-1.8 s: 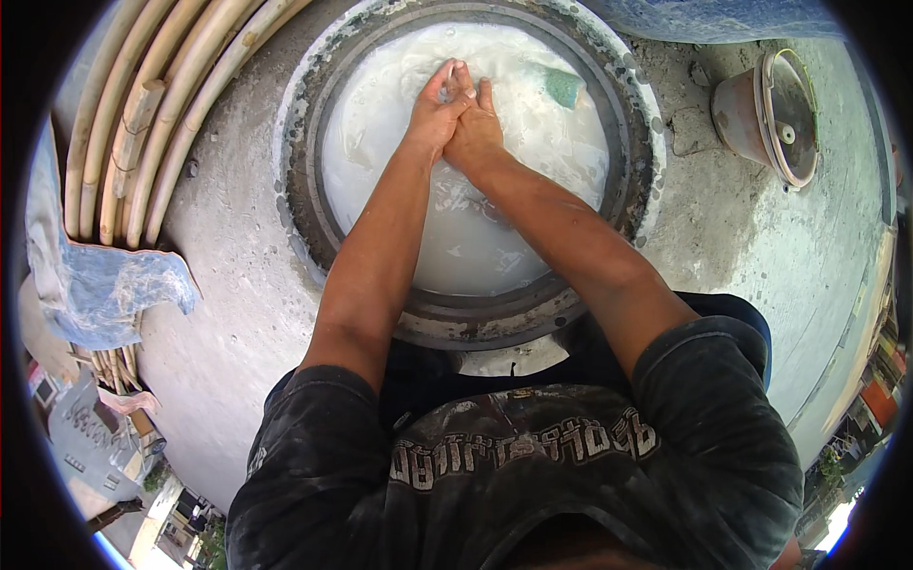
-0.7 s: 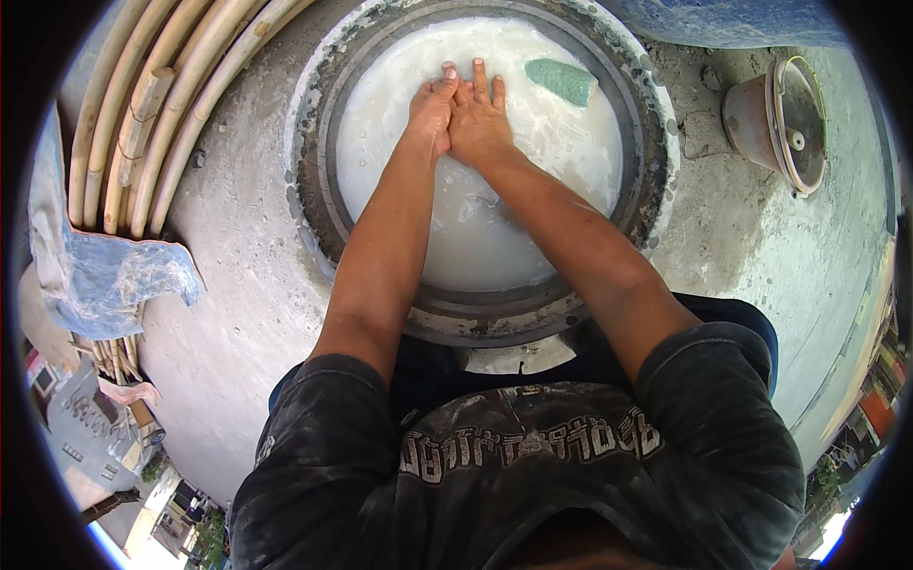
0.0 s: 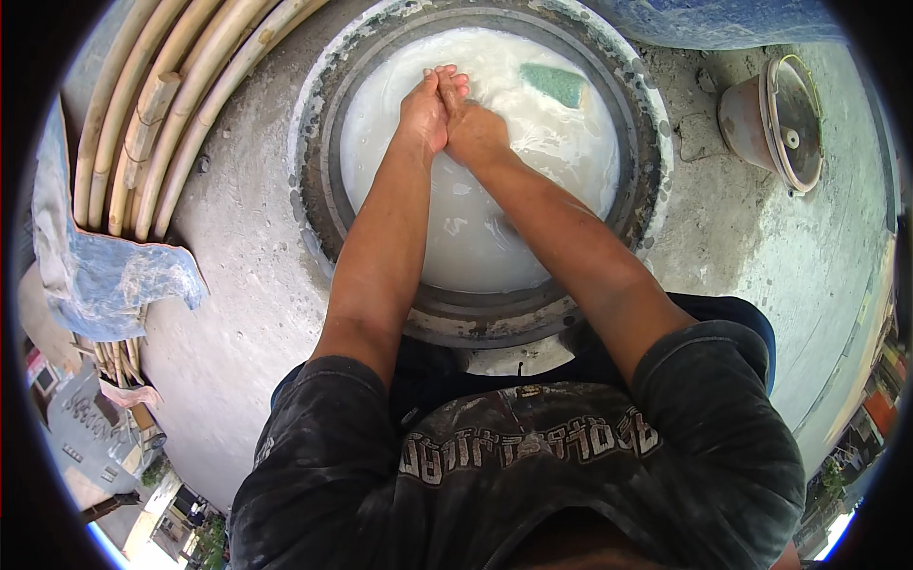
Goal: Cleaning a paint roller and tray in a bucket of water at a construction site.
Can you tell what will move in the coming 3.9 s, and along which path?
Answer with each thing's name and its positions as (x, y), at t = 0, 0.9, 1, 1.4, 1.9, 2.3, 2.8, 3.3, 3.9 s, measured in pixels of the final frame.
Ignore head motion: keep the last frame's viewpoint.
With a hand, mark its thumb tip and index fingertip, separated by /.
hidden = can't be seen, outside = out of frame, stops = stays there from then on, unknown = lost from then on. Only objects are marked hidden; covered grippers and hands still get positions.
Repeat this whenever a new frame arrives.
left hand: (440, 70)/(457, 75) (467, 86)/(462, 69) (481, 93)/(465, 64) (490, 124)/(484, 107) (439, 117)/(436, 110) (441, 82)/(429, 66) (443, 76)/(454, 78) (665, 228)/(677, 202) (692, 253)/(679, 242)
right hand: (450, 123)/(450, 86) (460, 67)/(453, 83) (470, 66)/(457, 83) (466, 90)/(469, 93) (349, 249)/(334, 229) (355, 275)/(327, 247) (394, 141)/(384, 120) (483, 77)/(487, 73) (471, 111)/(470, 100)

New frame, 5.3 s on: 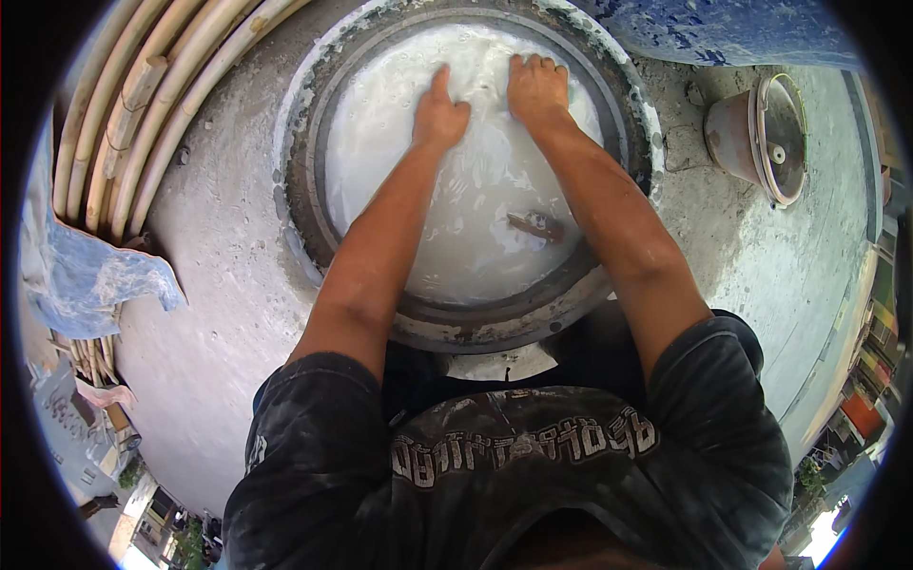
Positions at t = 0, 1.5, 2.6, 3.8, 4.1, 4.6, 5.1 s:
green paint roller sleeve: (542, 77) (451, 97) hidden (424, 93) stops
left hand: (453, 100)/(430, 66) (427, 115)/(429, 102) (441, 111)/(443, 90) (437, 133)/(422, 103) (433, 128)/(416, 103) (428, 124)/(410, 104) (420, 133)/(404, 106)
right hand: (507, 76)/(506, 64) (475, 106)/(468, 84) (491, 56)/(487, 63) (463, 34)/(451, 41) (438, 42)/(438, 47) (427, 52)/(433, 51) (428, 48)/(422, 63)

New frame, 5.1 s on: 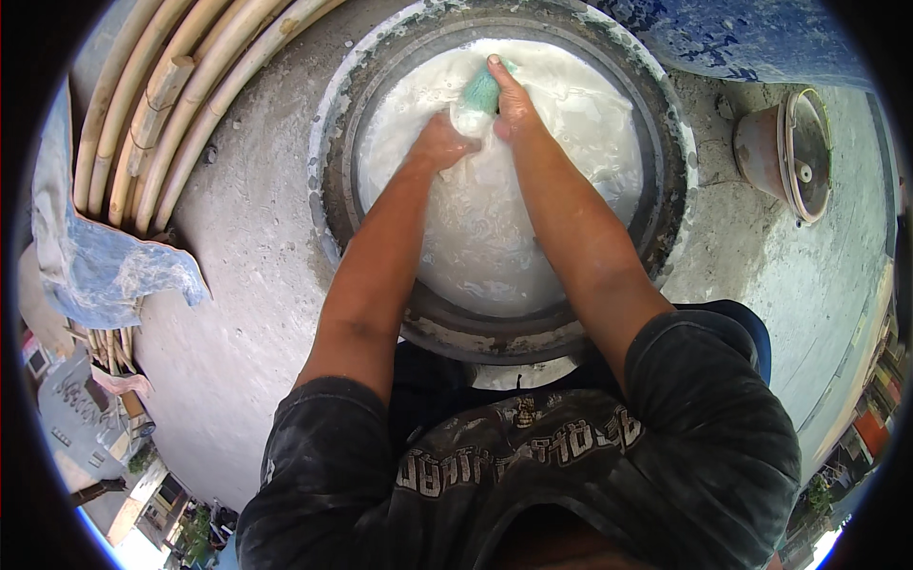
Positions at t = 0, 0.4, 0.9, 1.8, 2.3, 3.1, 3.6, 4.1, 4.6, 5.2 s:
green paint roller sleeve: (475, 103) (473, 95) (464, 102) (461, 104) (476, 92) (452, 91) (444, 102) (446, 112) stops
left hand: (468, 140)/(452, 112) (469, 128)/(447, 113) (468, 135)/(448, 112) (475, 138)/(445, 121) (457, 145)/(428, 122) (457, 154)/(427, 131) (464, 150)/(441, 137) (471, 152)/(454, 138) (467, 133)/(455, 118) (462, 137)/(453, 129)
right hand: (481, 57)/(472, 71) (484, 51)/(511, 63) (467, 70)/(495, 72) (456, 60)/(504, 65) (456, 66)/(468, 82) (433, 86)/(445, 90) (444, 59)/(448, 72) (442, 70)/(446, 83) (445, 54)/(438, 51) (434, 74)/(446, 63)

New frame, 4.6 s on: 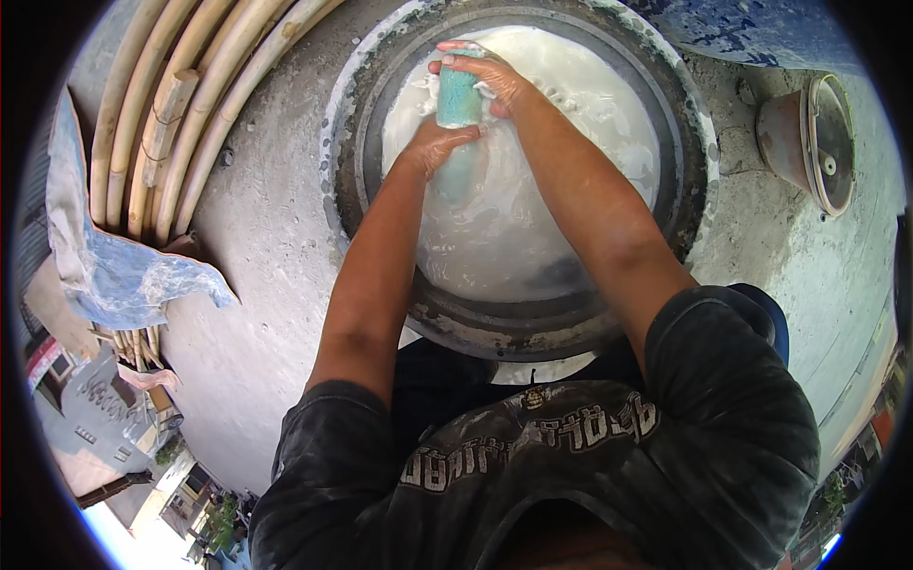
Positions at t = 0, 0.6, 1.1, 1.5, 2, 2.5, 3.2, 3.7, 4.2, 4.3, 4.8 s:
green paint roller sleeve: (456, 120) (454, 120) (480, 89) (485, 95) (491, 96) (475, 106) (470, 104) (458, 99) (473, 101) (473, 109) (479, 109)
left hand: (479, 135)/(467, 119) (475, 139)/(465, 130) (455, 164)/(439, 144) (466, 150)/(439, 134) (488, 152)/(459, 136) (490, 141)/(470, 115) (476, 138)/(453, 119) (464, 135)/(447, 115) (475, 137)/(455, 117) (485, 142)/(470, 121) (488, 143)/(471, 124)
right hand: (447, 57)/(443, 52) (440, 77)/(452, 64) (460, 67)/(468, 81) (467, 78)/(474, 91) (484, 61)/(492, 73) (491, 43)/(487, 56) (474, 58)/(496, 52) (456, 63)/(480, 60) (471, 63)/(485, 61) (477, 70)/(471, 69) (480, 69)/(478, 72)

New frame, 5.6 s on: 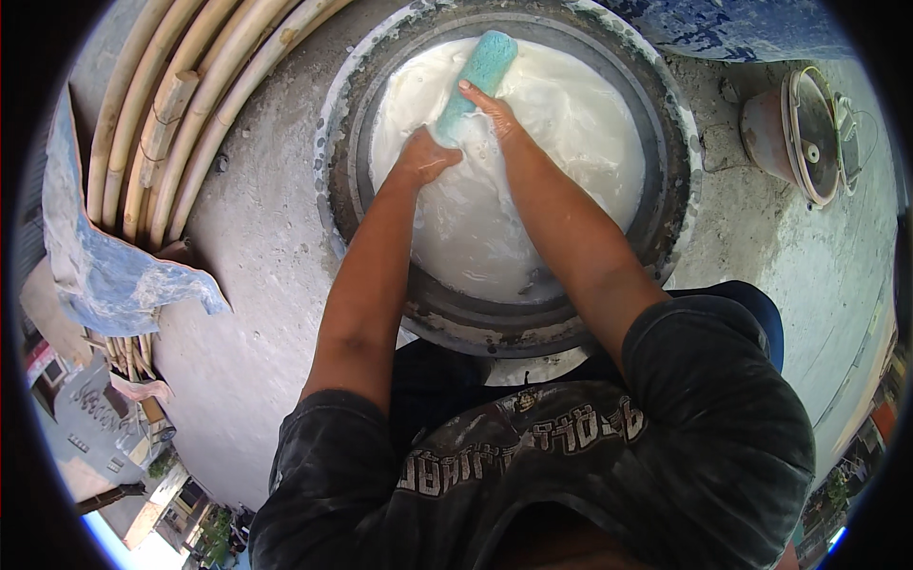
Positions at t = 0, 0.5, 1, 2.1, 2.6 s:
green paint roller sleeve: (472, 91) (478, 94) (480, 87) (463, 109) (456, 122)
left hand: (465, 152)/(447, 133) (467, 140)/(453, 120) (467, 138)/(436, 111) (489, 130)/(466, 115) (474, 146)/(465, 126)
right hand: (466, 76)/(463, 80) (487, 59)/(481, 66) (465, 60)/(492, 69) (450, 53)/(462, 42) (450, 70)/(454, 61)

